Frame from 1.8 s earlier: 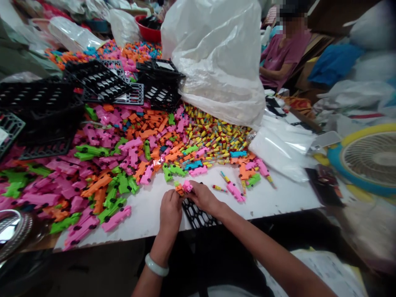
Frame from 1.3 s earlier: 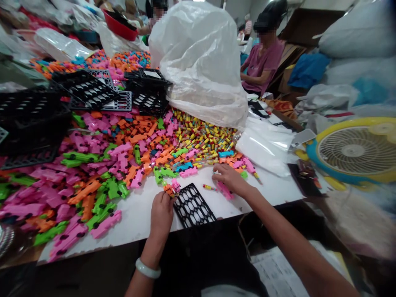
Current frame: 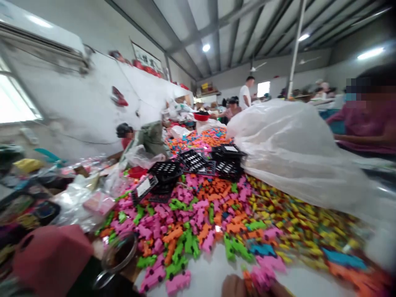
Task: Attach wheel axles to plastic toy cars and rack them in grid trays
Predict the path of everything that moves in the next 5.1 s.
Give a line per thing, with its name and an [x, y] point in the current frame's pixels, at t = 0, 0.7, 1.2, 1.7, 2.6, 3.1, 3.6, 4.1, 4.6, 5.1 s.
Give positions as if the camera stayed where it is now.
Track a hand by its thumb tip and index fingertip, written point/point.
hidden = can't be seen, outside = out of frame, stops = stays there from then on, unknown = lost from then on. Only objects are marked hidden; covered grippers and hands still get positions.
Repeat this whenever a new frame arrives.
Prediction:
orange toy car: [249, 282] [239, 266] [243, 269] [240, 273] [241, 271] [240, 269] [229, 265] [236, 265] [241, 269] [237, 268]
pink toy car: [260, 279] [247, 265] [252, 267] [249, 270] [249, 268] [249, 268] [239, 266] [246, 265] [251, 268] [247, 268]
pink toy car: [268, 274] [258, 261] [262, 263] [258, 263] [258, 263] [259, 263] [249, 261] [256, 260] [259, 261] [257, 263]
orange toy car: [367, 294] [367, 294] [299, 269] [271, 268] [270, 268] [271, 269] [258, 267] [265, 265] stops
pink toy car: outside outside outside outside outside outside outside outside [290, 261] [276, 259]
left hand: [243, 288]/[246, 288] [252, 285]/[248, 278] [249, 285]/[249, 281] [248, 284]/[248, 278] [246, 284]/[248, 274] [247, 283]/[248, 273] [245, 283]/[242, 274] [248, 283]/[247, 278] [248, 284]/[248, 277] [247, 282]/[246, 271]
right hand: [260, 288]/[259, 292] outside [282, 285]/[284, 285] [268, 281]/[260, 278] [265, 282]/[262, 276] [259, 284]/[257, 280] outside outside [274, 277]/[277, 275] [269, 280]/[271, 279]

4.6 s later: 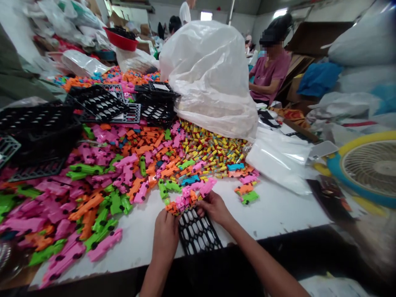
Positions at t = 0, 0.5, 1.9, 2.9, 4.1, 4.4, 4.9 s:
black grid tray: [199, 231] [197, 231] [197, 229] [190, 232] [191, 235] [196, 229] [198, 228]
orange toy car: [172, 208] [169, 208] [167, 208] [155, 218] [167, 205] stops
pink toy car: [180, 203] [178, 204] [176, 204] [163, 213] [174, 199] stops
pink toy car: [186, 196] [184, 198] [182, 197] [170, 206] [179, 191] stops
orange toy car: [193, 196] [191, 197] [189, 197] [177, 204] [185, 190] stops
pink toy car: [207, 186] [198, 189] [193, 193] [182, 198] [189, 185] stops
orange toy car: [244, 189] [244, 189] [210, 187] [188, 199] [196, 188] stops
blue toy car: [236, 167] [236, 167] [236, 167] [237, 166] [196, 211] [184, 218] [170, 225]
left hand: [177, 215]/[178, 210] [177, 214]/[177, 207] [177, 216]/[176, 210] [171, 224]/[169, 221] [172, 215]/[172, 215] [170, 218]/[173, 216] [171, 217]/[176, 214]
right hand: [195, 202]/[198, 199] [193, 205]/[194, 204] [200, 200]/[203, 197] [232, 175]/[229, 165] [185, 223]/[183, 222] [181, 226]/[176, 222] [180, 229]/[171, 220]

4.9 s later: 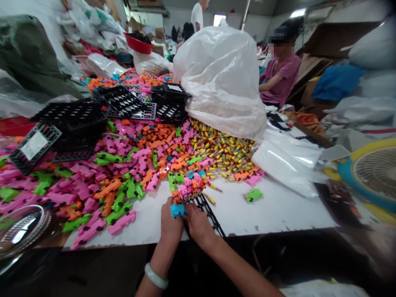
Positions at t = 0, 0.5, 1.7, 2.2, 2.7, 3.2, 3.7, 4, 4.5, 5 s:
black grid tray: [203, 216] [205, 216] [200, 215] [202, 216] [202, 216] [197, 224] [197, 222] [195, 221] [196, 221] [202, 218]
orange toy car: [177, 196] [176, 193] [168, 194] [170, 192] [171, 193] [171, 193] [172, 195] [170, 194] stops
blue toy car: [178, 210] [183, 201] [178, 203] stops
orange toy car: [241, 176] [241, 176] [239, 177] [233, 177] [237, 178] [194, 197] [192, 201] [187, 203] [185, 198] [185, 199]
left hand: [179, 205]/[183, 203] [187, 214]/[181, 205] [186, 214]/[182, 214] [187, 214]/[183, 211] [186, 214]/[183, 212] stops
right hand: [186, 216]/[179, 207] [186, 212]/[180, 210] [231, 190]/[225, 190] [238, 186]/[240, 188] [226, 189]/[228, 188] [187, 208]/[187, 206] [188, 209]/[186, 208] [187, 211]/[184, 208] [188, 210]/[185, 209] [214, 179]/[212, 177]

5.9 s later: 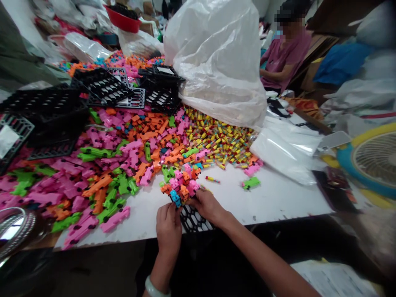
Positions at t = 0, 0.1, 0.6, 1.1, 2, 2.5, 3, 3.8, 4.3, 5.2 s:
black grid tray: [196, 216] [195, 217] [193, 216] [195, 218] [197, 213] [197, 215] [192, 217] [192, 213] [192, 215] [186, 218]
orange toy car: [166, 188] [166, 189] [164, 189] [165, 188] [161, 189] [159, 191] [156, 193] [151, 195] [152, 194] [141, 204]
blue toy car: [176, 198] [175, 199] [170, 201] [171, 201] [169, 200] [168, 202] [164, 205] [161, 206] [161, 205] [151, 216]
orange toy car: [184, 192] [183, 194] [178, 195] [178, 194] [175, 195] [174, 198] [170, 200] [166, 200] [168, 200] [157, 209]
pink toy car: [193, 187] [194, 188] [185, 192] [185, 191] [182, 192] [181, 195] [178, 196] [173, 195] [174, 196] [164, 203]
blue toy car: [197, 167] [197, 167] [197, 167] [197, 167] [199, 167] [203, 178] [186, 191] [180, 191] [181, 190] [172, 197]
orange toy car: hidden hidden hidden hidden hidden hidden hidden [210, 160] [191, 188] [178, 194]
left hand: [179, 209]/[178, 206] [179, 209]/[178, 206] [179, 209]/[179, 203] [177, 212]/[166, 202] [180, 207]/[177, 208] [176, 209]/[176, 210] [176, 210]/[174, 207] [173, 211]/[170, 210] [172, 211]/[171, 211] [166, 217]/[162, 215]
right hand: [188, 201]/[186, 200] [188, 200]/[186, 199] [189, 202]/[184, 197] [186, 205]/[184, 194] [209, 168]/[207, 169] [193, 194]/[194, 192] [190, 198]/[188, 197] [206, 173]/[209, 176] [188, 197]/[188, 197] [196, 161]/[194, 161]

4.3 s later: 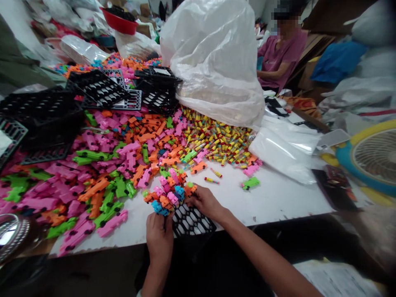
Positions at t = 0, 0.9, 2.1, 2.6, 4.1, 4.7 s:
orange toy car: [150, 197] [139, 207] [141, 204] [141, 206] [137, 204] [144, 199]
blue toy car: [160, 208] [149, 220] [151, 217] [151, 217] [148, 215] [157, 206]
orange toy car: [166, 202] [156, 212] [157, 208] [157, 209] [154, 205] [162, 197]
pink toy car: [173, 198] [162, 206] [164, 203] [164, 203] [160, 199] [167, 190]
blue toy car: [179, 192] [171, 200] [172, 196] [172, 198] [167, 193] [171, 183]
orange toy car: [190, 190] [176, 196] [177, 192] [178, 194] [172, 188] hidden
pink toy car: [200, 157] hidden [196, 169] [192, 178] [178, 182] [179, 172]
green toy car: [189, 156] [187, 156] [189, 158] [189, 158] [191, 193] [182, 200]
left hand: [171, 214]/[169, 214] [164, 220]/[161, 218] [164, 220]/[162, 218] [165, 220]/[163, 220] [164, 218]/[160, 216] [169, 211]/[167, 210]
right hand: [186, 199]/[187, 199] [195, 162]/[192, 162] [197, 182]/[200, 186] [185, 196]/[185, 191] [188, 179]/[185, 180] [178, 219]/[181, 212]

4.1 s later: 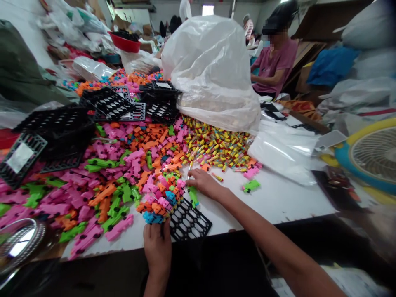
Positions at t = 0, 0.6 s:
black grid tray: [187, 221] [193, 216]
blue toy car: [153, 218] [161, 209]
orange toy car: [158, 209] [165, 200]
pink toy car: [165, 203] [170, 194]
blue toy car: [171, 197] [174, 187]
pink toy car: [181, 186] [181, 176]
green toy car: [193, 196] [185, 202]
left hand: [168, 221]/[164, 219] [173, 214]/[171, 213]
right hand: [191, 183]/[187, 184] [181, 220]/[184, 214]

